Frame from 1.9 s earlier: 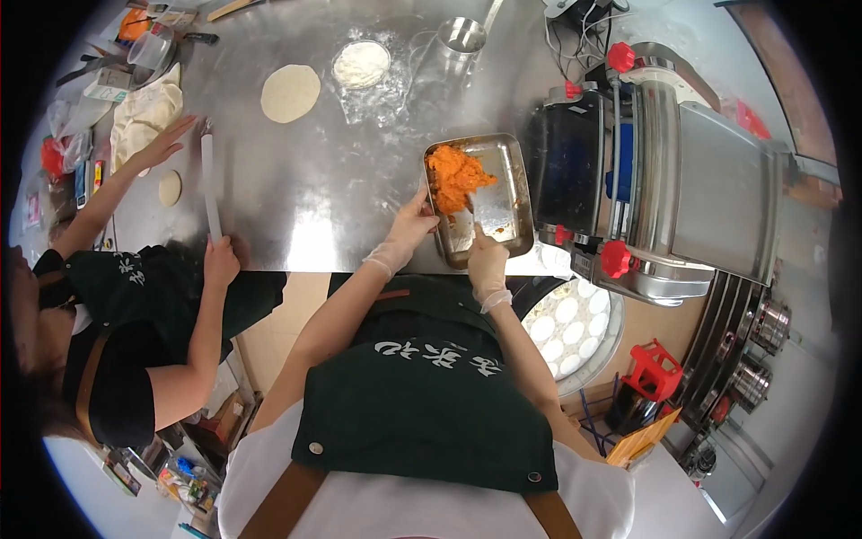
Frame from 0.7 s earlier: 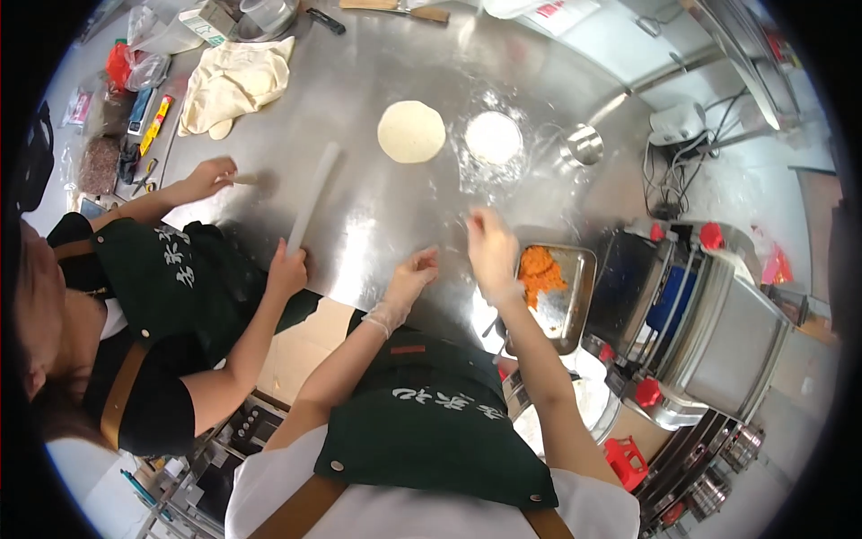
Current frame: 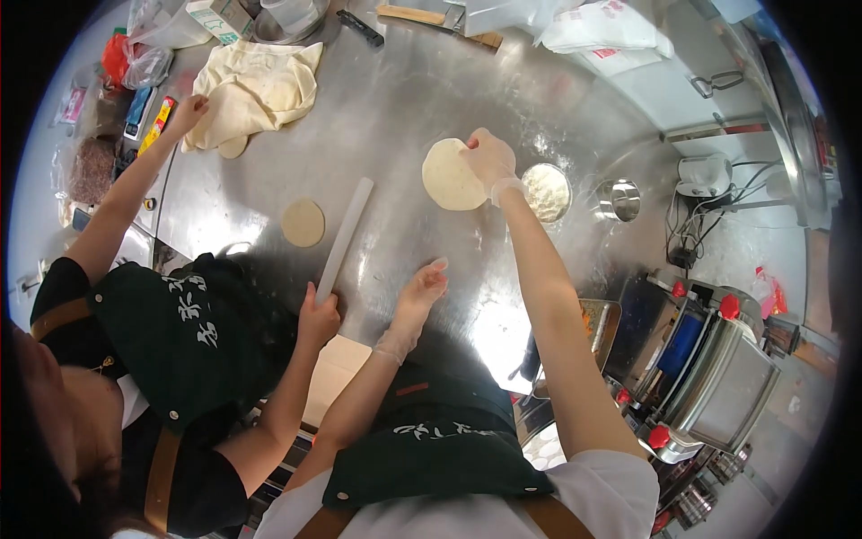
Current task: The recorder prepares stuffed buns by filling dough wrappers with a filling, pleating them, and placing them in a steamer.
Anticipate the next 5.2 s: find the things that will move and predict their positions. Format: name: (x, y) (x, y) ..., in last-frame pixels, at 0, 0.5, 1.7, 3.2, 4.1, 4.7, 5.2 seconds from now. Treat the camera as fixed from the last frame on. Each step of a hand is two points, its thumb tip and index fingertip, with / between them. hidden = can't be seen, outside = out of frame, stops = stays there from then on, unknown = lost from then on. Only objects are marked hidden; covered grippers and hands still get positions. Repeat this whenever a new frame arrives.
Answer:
round dough wrapper: (455, 174) (448, 233) (481, 309) hidden hidden hidden hidden
left hand: (444, 286)/(446, 267) (470, 243)/(482, 228) (486, 325)/(490, 308) (594, 509)/(598, 505) (646, 429)/(644, 423) (685, 447)/(684, 443) (693, 434)/(690, 433)
right hand: (466, 155)/(470, 147) (470, 238)/(469, 227) (498, 464)/(501, 458) (535, 536)/(535, 533) (644, 502)/(644, 500) (667, 497)/(667, 498) (692, 482)/(694, 485)

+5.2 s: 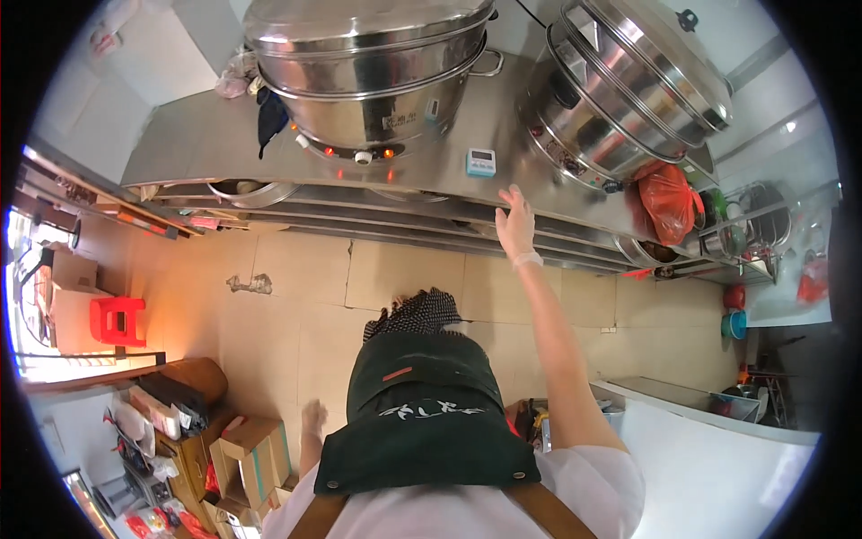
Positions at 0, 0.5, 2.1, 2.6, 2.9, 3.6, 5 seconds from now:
left hand: (314, 396)/(318, 395) (320, 357)/(320, 356) (364, 356)/(371, 358) (348, 376)/(350, 376) (345, 387)/(345, 386) (361, 384)/(360, 383) (440, 503)/(441, 499)
right hand: (497, 210)/(509, 188) (489, 194)/(492, 173) outside (485, 175)/(496, 173) (478, 176)/(493, 174) (489, 180)/(496, 180) (340, 386)/(345, 380)

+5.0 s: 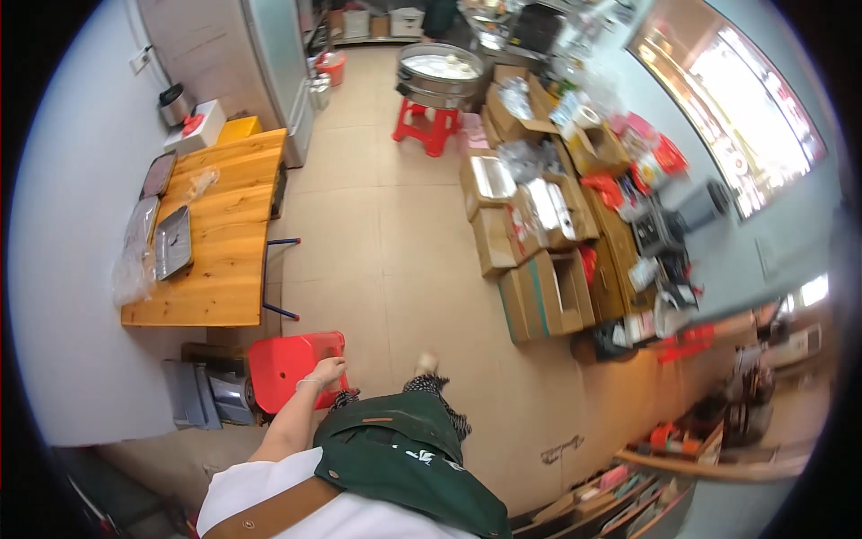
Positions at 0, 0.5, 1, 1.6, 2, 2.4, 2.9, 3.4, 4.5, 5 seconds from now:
round dough wrapper: hidden hidden (482, 20) (482, 20) (482, 20) (482, 20) (482, 20) (482, 20) (491, 2) (489, 6)
left hand: (346, 366)/(345, 361) (316, 323)/(321, 330) (312, 168)/(313, 174) (300, 134)/(302, 141) (311, 76)/(307, 80) (371, 31)/(371, 35) (428, 23)/(428, 28) (465, 23)/(466, 28) (491, 14)/(493, 20) (490, 17)/(495, 22)
right hand: (476, 476)/(471, 480) (509, 239)/(510, 245) (435, 187)/(439, 193) (410, 79)/(414, 84) (404, 37)/(407, 41) (447, 30)/(450, 34) (489, 33)/(494, 37) (486, 34)/(489, 37) (493, 14)/(494, 17) (487, 17)/(488, 18)

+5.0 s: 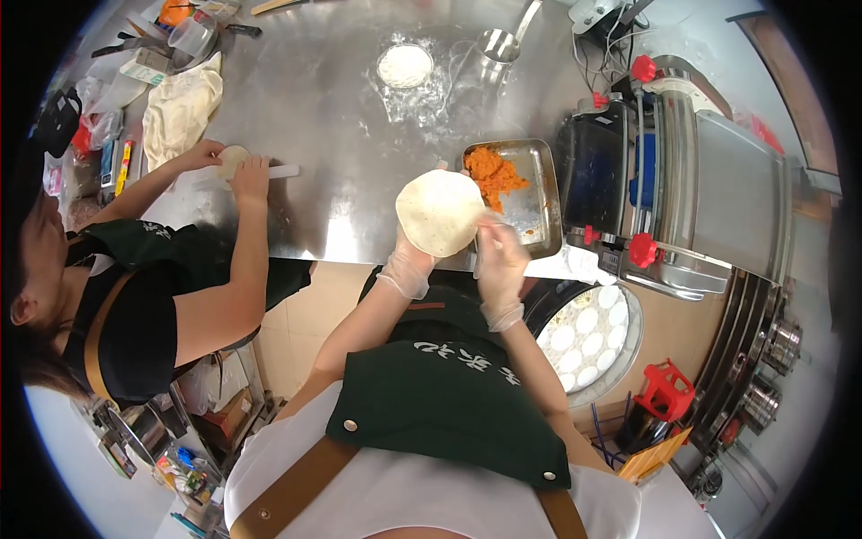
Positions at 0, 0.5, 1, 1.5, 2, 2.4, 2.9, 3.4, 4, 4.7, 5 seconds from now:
round dough wrapper: (440, 213) (431, 211) (449, 226) (450, 225) (428, 215) (494, 204) (494, 210) (489, 210) (489, 209) (460, 227) (458, 227)
metal spoon: hidden (490, 228) (498, 223) (500, 225) (492, 236) (501, 225) (509, 225) (497, 230) (511, 226) (525, 204) (511, 219)
portion of orange filling: hidden (480, 204) (481, 208) (480, 210) (477, 213) (483, 199) (477, 207) (478, 205) (474, 203) (453, 223) (452, 224)
left hand: (421, 185)/(447, 170) (408, 187)/(434, 172) (425, 203)/(455, 196) (427, 204)/(455, 196) (406, 192)/(431, 182) (476, 175)/(502, 169) (482, 174)/(510, 175) (475, 171)/(498, 175) (486, 180)/(503, 181) (444, 203)/(461, 198) (448, 207)/(465, 203)
right hand: (484, 232)/(482, 223) (488, 259)/(495, 241) (506, 249)/(504, 227) (508, 251)/(503, 231) (501, 251)/(488, 235) (502, 261)/(504, 237) (532, 271)/(527, 238) (522, 278)/(513, 244) (528, 267)/(520, 250) (531, 239)/(529, 216) (521, 246)/(520, 225)

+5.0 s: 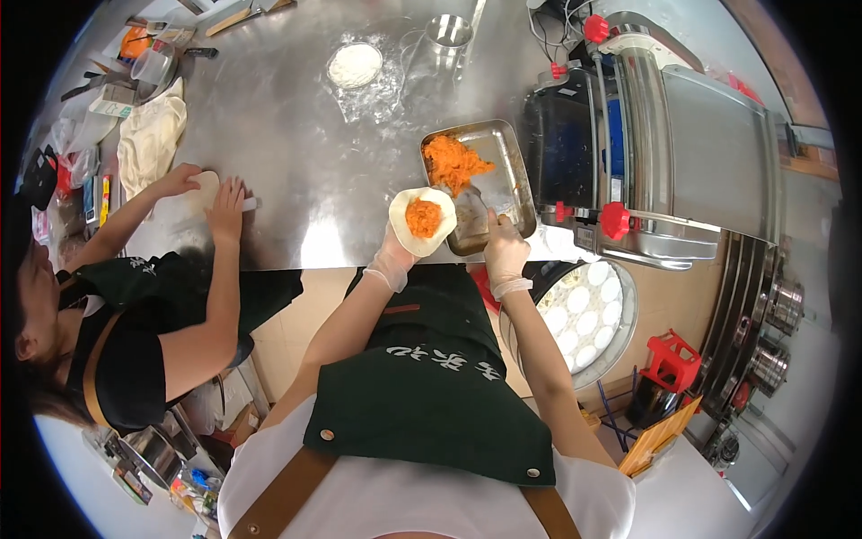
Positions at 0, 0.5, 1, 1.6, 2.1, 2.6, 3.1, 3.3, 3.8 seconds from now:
round dough wrapper: (423, 220) (418, 219) (410, 203) (434, 198) (389, 198) (372, 213) (416, 205) (412, 202) (383, 206)
metal spoon: (482, 205) (475, 199) (472, 204) (472, 214) (488, 224) (463, 230) (432, 222) (439, 224) (525, 221)
portion of orange filling: (423, 217) (419, 216) (411, 200) (433, 195) (391, 194) (375, 209) (414, 203) (412, 199) (384, 203)
left hand: (415, 200)/(433, 193) (404, 199)/(425, 191) (410, 182)/(428, 174) (426, 166)/(449, 160) (380, 166)/(401, 158) (362, 183)/(377, 176) (409, 177)/(427, 169) (402, 171)/(421, 163) (377, 176)/(389, 172)
right hand: (496, 231)/(493, 210) (488, 222)/(479, 208) (481, 239)/(473, 217) (486, 257)/(479, 236) (490, 259)/(498, 236) (475, 257)/(471, 236) (460, 266)/(448, 236) (469, 270)/(458, 239) (527, 248)/(526, 233)

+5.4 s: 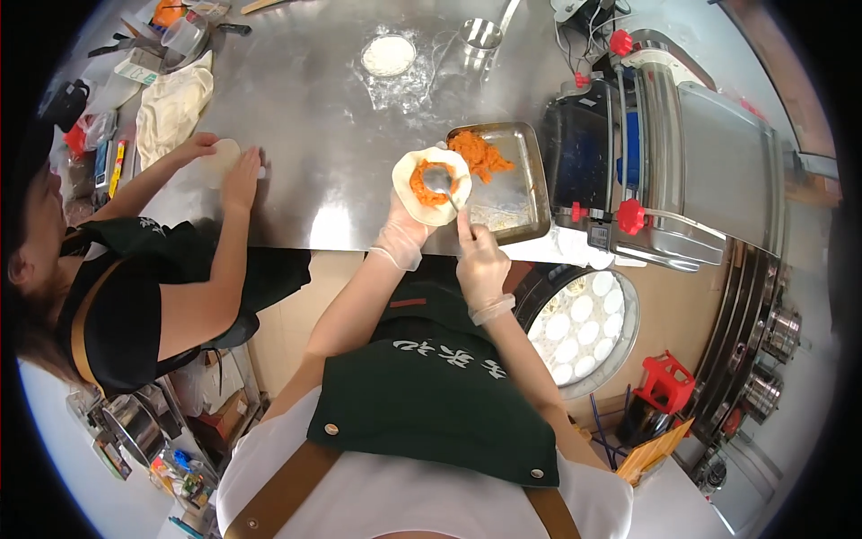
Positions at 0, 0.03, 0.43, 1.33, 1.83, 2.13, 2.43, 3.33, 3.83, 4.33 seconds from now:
round dough wrapper: (431, 186) (433, 185) (420, 187) (422, 196) (444, 207) (446, 208) (444, 211) (454, 228) (459, 230) (461, 235)
metal spoon: (450, 198) (452, 201) (491, 192) (485, 224) hidden hidden hidden hidden hidden hidden
portion of orange filling: (430, 185) (432, 183) (421, 184) (423, 192) (447, 201) (447, 203) (448, 207) (462, 225) (464, 229) (463, 234)
left hand: (426, 157)/(441, 155) (429, 155)/(445, 154) (416, 158)/(430, 153) (408, 163)/(436, 156) (420, 170)/(467, 156) (420, 170)/(466, 155) (423, 175)/(460, 158) (440, 191)/(479, 171) (454, 193)/(497, 174) (439, 199)/(479, 199)
right hand: (481, 241)/(470, 209) (480, 245)/(468, 215) (505, 235)/(501, 210) (477, 250)/(495, 232) (481, 244)/(487, 235) (488, 243)/(491, 236) (488, 238)/(495, 234) (498, 256)/(513, 237) stops

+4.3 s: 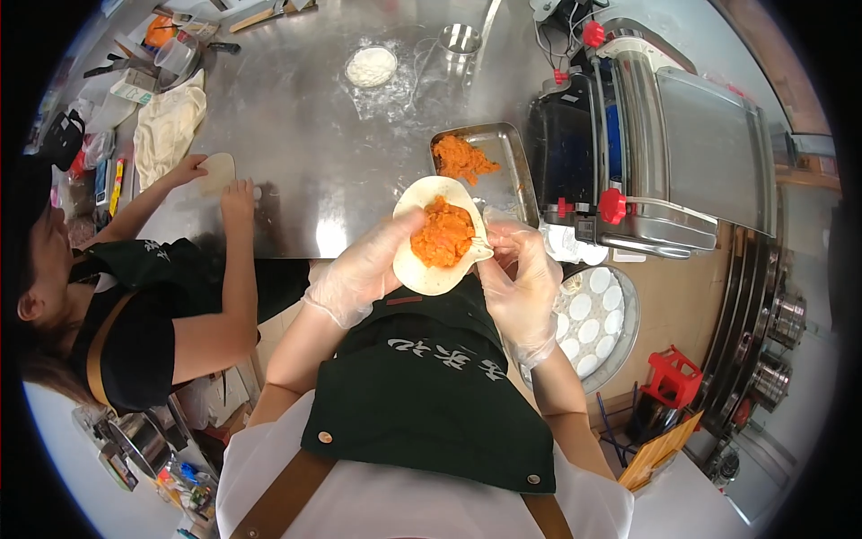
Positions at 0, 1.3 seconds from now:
left hand: (415, 199)/(458, 199) (472, 234)/(480, 211)

